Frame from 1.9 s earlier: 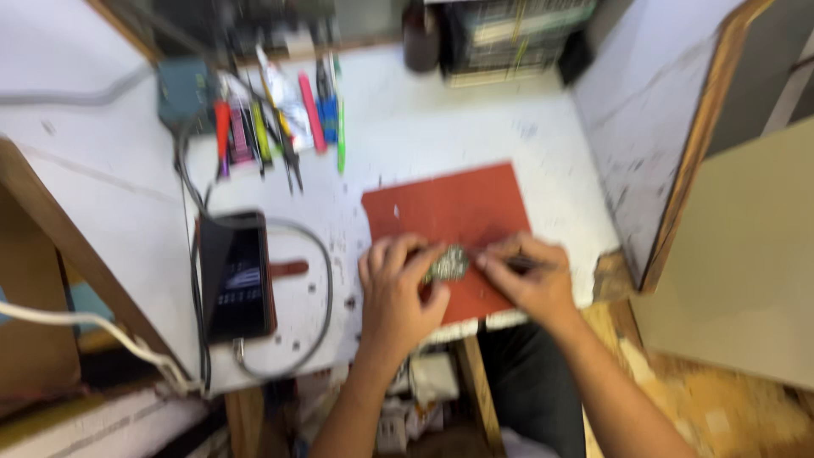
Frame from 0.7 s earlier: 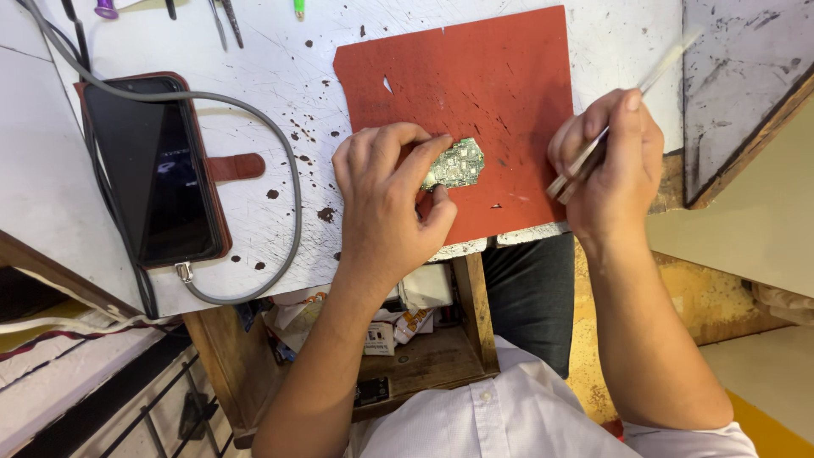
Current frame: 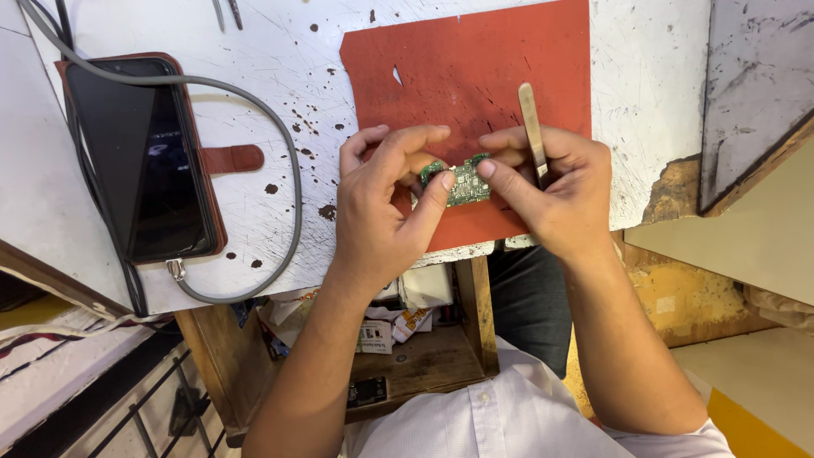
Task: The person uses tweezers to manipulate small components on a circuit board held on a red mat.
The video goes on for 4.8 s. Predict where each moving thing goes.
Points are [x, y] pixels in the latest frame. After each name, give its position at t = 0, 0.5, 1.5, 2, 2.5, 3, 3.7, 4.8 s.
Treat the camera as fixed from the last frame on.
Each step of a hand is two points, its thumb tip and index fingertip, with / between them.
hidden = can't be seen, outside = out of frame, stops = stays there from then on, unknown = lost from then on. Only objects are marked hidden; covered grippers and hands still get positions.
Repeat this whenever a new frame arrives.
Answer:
small green circuit board: [458, 182] [455, 182] [438, 176] [446, 177] [472, 179] [472, 179] [454, 191] [439, 202]
metal tweezers: [535, 142] [536, 161] [515, 153] [512, 165] [561, 166] [560, 171] [529, 190] [507, 203]
left hand: [449, 177]/[443, 140] [448, 180]/[440, 129] [429, 166]/[421, 124] [420, 165]/[415, 124] [426, 194]/[431, 152] [428, 195]/[434, 156] [448, 205]/[448, 154] [435, 202]/[430, 128]
right hand: [483, 165]/[489, 140] [484, 172]/[487, 153] [468, 184]/[466, 149] [464, 207]/[466, 151] [490, 207]/[498, 145] [490, 204]/[500, 147] [480, 212]/[481, 165] [468, 221]/[462, 171]

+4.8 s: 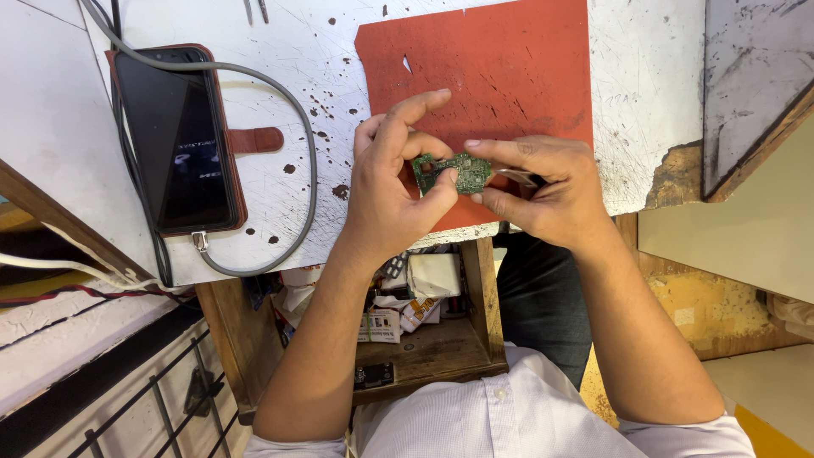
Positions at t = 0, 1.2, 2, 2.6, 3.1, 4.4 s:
small green circuit board: [453, 174] [457, 164] [471, 152] [474, 155] [473, 154] [475, 147]
metal tweezers: [519, 177] [524, 170] [548, 156] [537, 147] [528, 147] [595, 127]
left hand: [448, 174]/[445, 97] [452, 175]/[443, 96] [482, 187]/[465, 122] [481, 187]/[467, 123] [482, 187]/[465, 129] [482, 183]/[461, 116]
right hand: [480, 196]/[475, 144] [481, 193]/[478, 140] [495, 184]/[501, 124] [496, 157]/[497, 126] [495, 151]/[494, 120] [544, 124]/[524, 99]

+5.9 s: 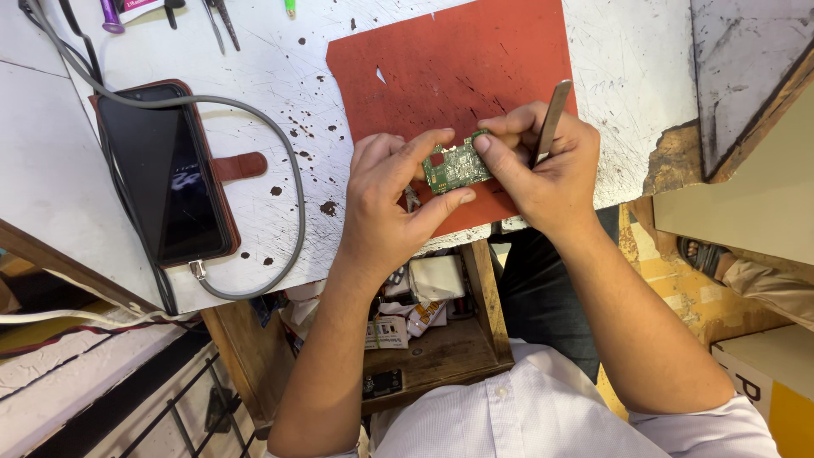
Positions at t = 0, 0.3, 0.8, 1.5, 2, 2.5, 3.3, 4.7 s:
metal tweezers: [549, 127] [546, 125] [626, 111] [562, 122] [558, 124] [561, 128] [563, 131] [565, 134]
left hand: [472, 197]/[446, 135] [474, 200]/[448, 135] [469, 193]/[434, 129] [449, 181]/[439, 142] stops
right hand: [484, 139]/[488, 133] [486, 142]/[491, 138] [644, 92]/[569, 119] [508, 132]/[524, 116] [508, 132]/[523, 120] [506, 134]/[523, 127] [505, 137]/[522, 137] [507, 136]/[521, 139]

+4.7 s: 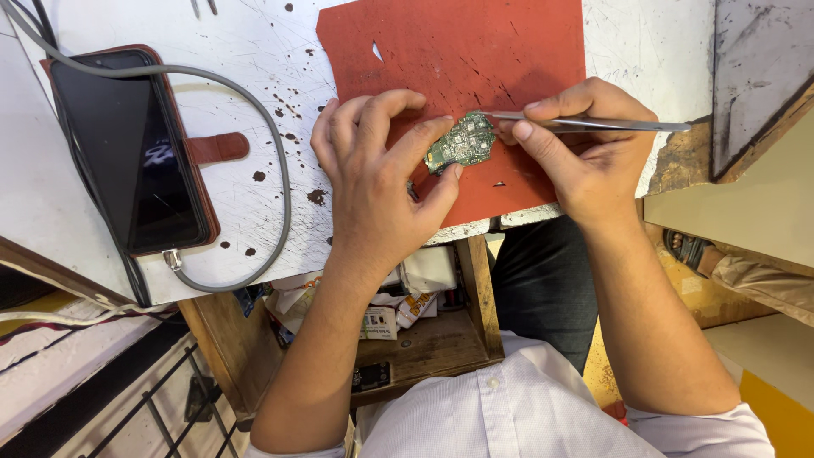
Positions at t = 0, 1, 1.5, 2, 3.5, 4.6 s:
small green circuit board: [459, 142] [461, 141] [458, 144] [458, 142] [288, 381] [459, 136]
metal tweezers: [585, 123] [588, 119] [665, 66] [496, 172] [302, 410] [479, 198]
left hand: [456, 169]/[448, 128] [455, 168]/[449, 129] [454, 169]/[446, 131] [454, 172]/[446, 128] [293, 401]/[270, 379] [457, 165]/[446, 121]
right hand: [521, 123]/[536, 127] [525, 117]/[540, 124] [650, 60]/[613, 93] [482, 170]/[468, 134] [326, 404]/[296, 363] [463, 199]/[475, 111]

